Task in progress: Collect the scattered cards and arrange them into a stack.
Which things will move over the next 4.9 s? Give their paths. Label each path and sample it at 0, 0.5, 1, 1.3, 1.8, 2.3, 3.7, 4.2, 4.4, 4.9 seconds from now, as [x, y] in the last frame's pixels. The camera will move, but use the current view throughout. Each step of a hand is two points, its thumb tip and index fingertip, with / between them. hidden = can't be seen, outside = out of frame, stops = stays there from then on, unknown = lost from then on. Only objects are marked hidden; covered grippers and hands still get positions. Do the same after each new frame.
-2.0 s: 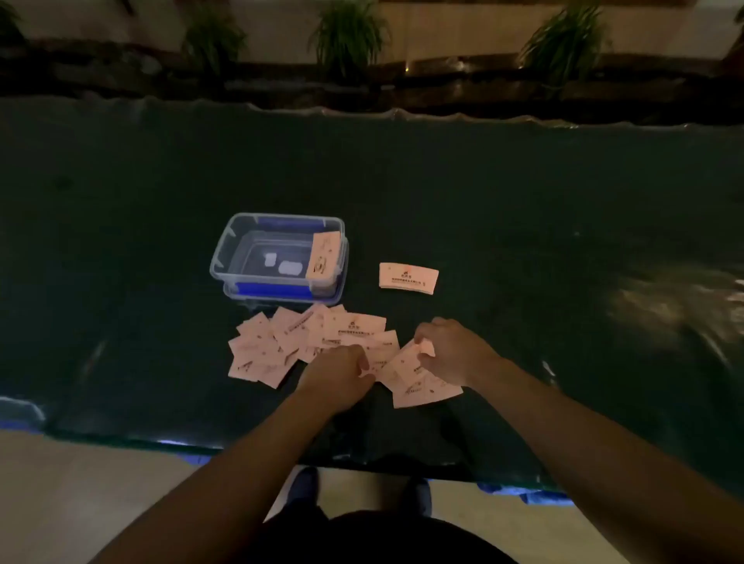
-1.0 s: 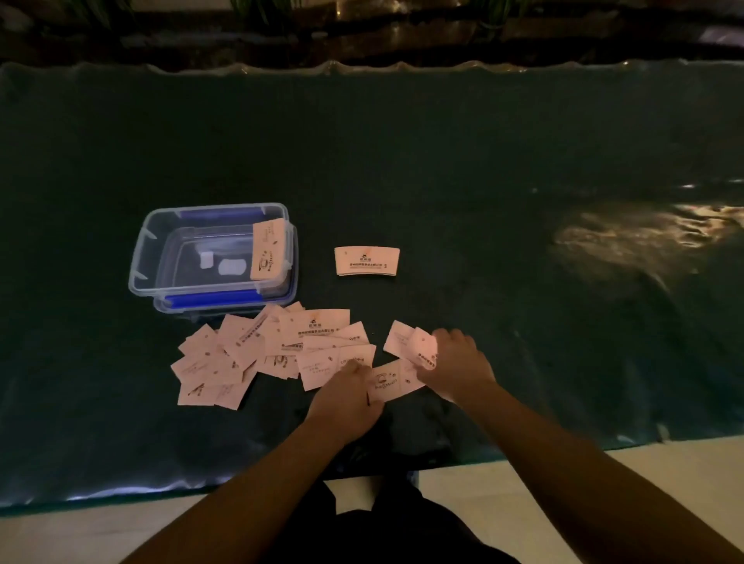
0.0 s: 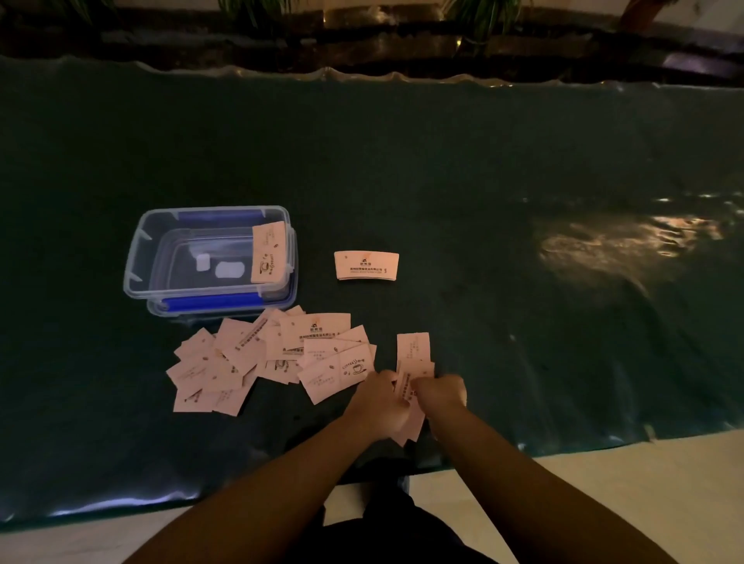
bunch of pink cards: [413, 378] [382, 356] [337, 371] [342, 366] [319, 330] [311, 332] [315, 352] [313, 355] [311, 360] [291, 354]
left hand: [405, 394]/[399, 375] [357, 401]/[353, 407] [333, 389]/[332, 388] [345, 384]/[344, 373] [313, 374]/[298, 374] [313, 367]/[298, 347] [296, 358]/[299, 357] [302, 351]/[309, 352] [301, 355]/[307, 360] [256, 344]/[251, 334]
right hand: [419, 387]/[426, 387] [384, 348]/[377, 338] [344, 372]/[332, 341] [352, 374]/[346, 339] [334, 324]/[328, 308] [323, 321]/[326, 311] [316, 343]/[319, 341] [307, 347]/[317, 343] [301, 351]/[315, 348] [291, 341]/[287, 339]

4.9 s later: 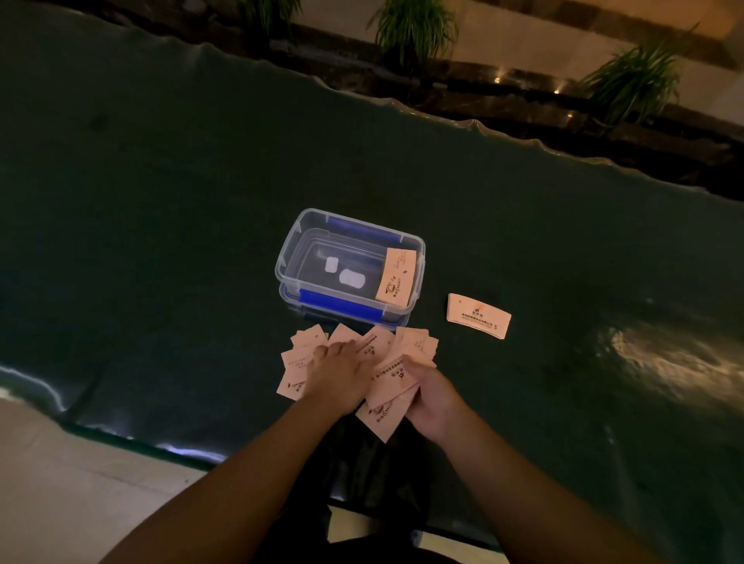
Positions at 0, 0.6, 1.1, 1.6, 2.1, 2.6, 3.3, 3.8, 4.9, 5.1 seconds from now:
bunch of pink cards: [394, 378] [393, 373] [400, 377] [398, 393] [354, 367] [348, 370] [369, 383] [360, 373] [357, 377] [361, 379]
left hand: [368, 357]/[358, 345] [390, 378]/[376, 365] [395, 392]/[395, 386] [353, 385]/[332, 348] [324, 392]/[317, 359] [309, 374]/[307, 346] [331, 393]/[322, 363] [337, 406]/[315, 362] [306, 388]/[284, 348] [302, 380]/[285, 347]
right hand: [399, 365]/[396, 362] [393, 365]/[388, 362] [394, 379]/[401, 379] [393, 385]/[400, 378] [364, 386]/[358, 355] [357, 397]/[356, 354] [382, 386]/[376, 380] [369, 392]/[361, 363] [360, 391]/[364, 366] [368, 380]/[371, 362]

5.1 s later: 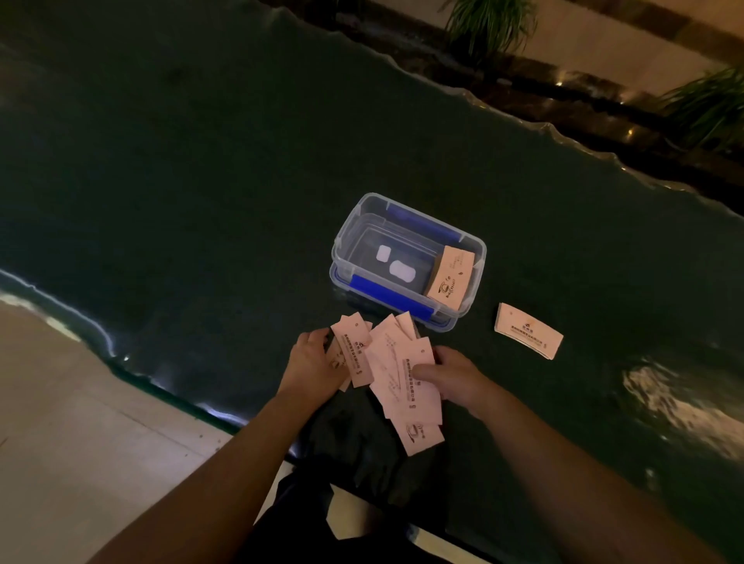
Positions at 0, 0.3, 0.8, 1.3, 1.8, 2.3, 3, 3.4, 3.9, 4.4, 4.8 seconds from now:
bunch of pink cards: [401, 376] [385, 377] [381, 372] [375, 359] [368, 355] [369, 354] [369, 346] [373, 341] [375, 338] [380, 338] [430, 363]
left hand: [341, 366]/[328, 329] [355, 364]/[344, 343] [396, 428]/[349, 358] [375, 414]/[348, 342] [364, 363]/[341, 332] [362, 349]/[357, 338] [346, 326]/[354, 332] [347, 325]/[359, 328] [336, 319]/[349, 320] [366, 325]/[371, 310] [431, 345]/[428, 329]
right hand: [409, 377]/[413, 359] [391, 384]/[407, 350] [390, 378]/[409, 351] [380, 362]/[392, 348] [368, 361]/[387, 340] [371, 351]/[388, 340] [364, 342]/[372, 325] [361, 339]/[367, 322] [371, 337]/[378, 323] [389, 326]/[379, 315] [424, 343]/[425, 333]

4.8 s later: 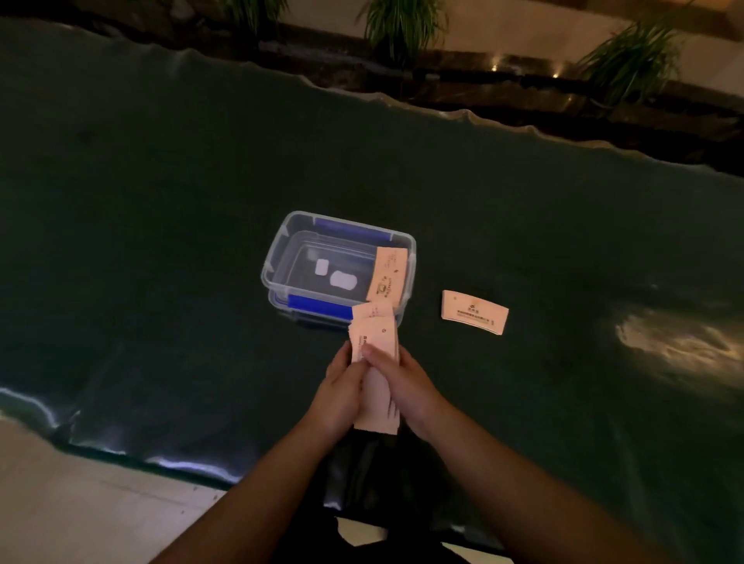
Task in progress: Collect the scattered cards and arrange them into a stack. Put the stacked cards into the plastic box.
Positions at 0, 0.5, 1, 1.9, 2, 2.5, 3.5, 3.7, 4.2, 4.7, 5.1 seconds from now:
bunch of pink cards: [374, 367] [478, 371] [489, 319] [480, 303] [483, 306] [487, 308] [481, 308] [483, 312] [478, 315] stops
left hand: [368, 350]/[368, 334] [466, 366]/[464, 357] [488, 332]/[474, 318] [484, 289]/[451, 302] [487, 292]/[455, 303] [490, 300]/[469, 307] [492, 351]/[473, 295] [502, 348]/[478, 290] [495, 356]/[463, 274] [487, 346]/[478, 293] [484, 346]/[470, 302]
right hand: [362, 349]/[367, 339] [483, 349]/[464, 362] [506, 327]/[508, 319] [496, 299]/[500, 306] [497, 302]/[497, 309] [500, 308]/[499, 313] [474, 355]/[483, 305] [469, 348]/[483, 300] [470, 356]/[492, 290] [470, 352]/[480, 302] [475, 357]/[491, 307]

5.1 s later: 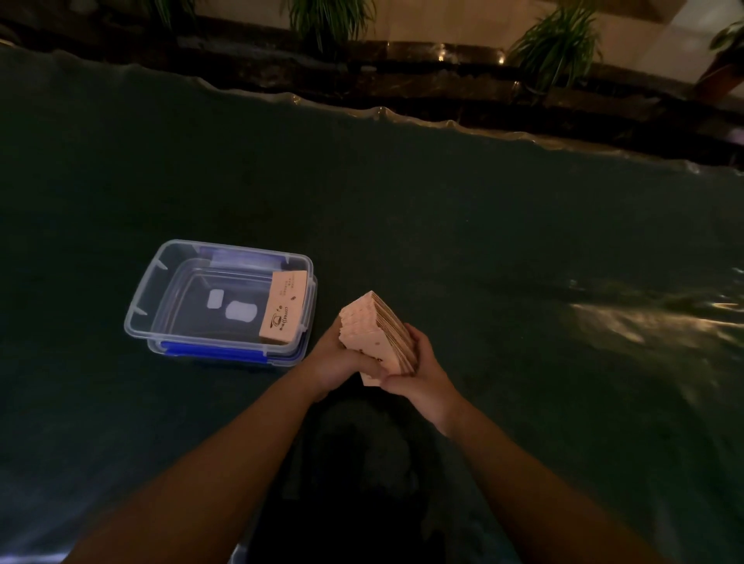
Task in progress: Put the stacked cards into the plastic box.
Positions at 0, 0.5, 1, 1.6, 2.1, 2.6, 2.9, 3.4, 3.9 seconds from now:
bunch of pink cards: [377, 337] [385, 345] [405, 358] [401, 365] [400, 362] [399, 362] [398, 361] [395, 356] [316, 329]
left hand: [381, 378]/[374, 325] [374, 374]/[368, 317] [386, 393]/[380, 331] [387, 394]/[371, 313] [383, 390]/[370, 319] [387, 389]/[371, 321] [386, 388]/[373, 328] [377, 392]/[372, 327] [291, 346]/[295, 301]
right hand: [376, 389]/[398, 327] [397, 390]/[412, 341] [415, 395]/[435, 325] [416, 398]/[439, 328] [417, 393]/[442, 333] [413, 391]/[440, 336] [409, 389]/[437, 337] [406, 398]/[415, 338] [330, 389]/[352, 316]

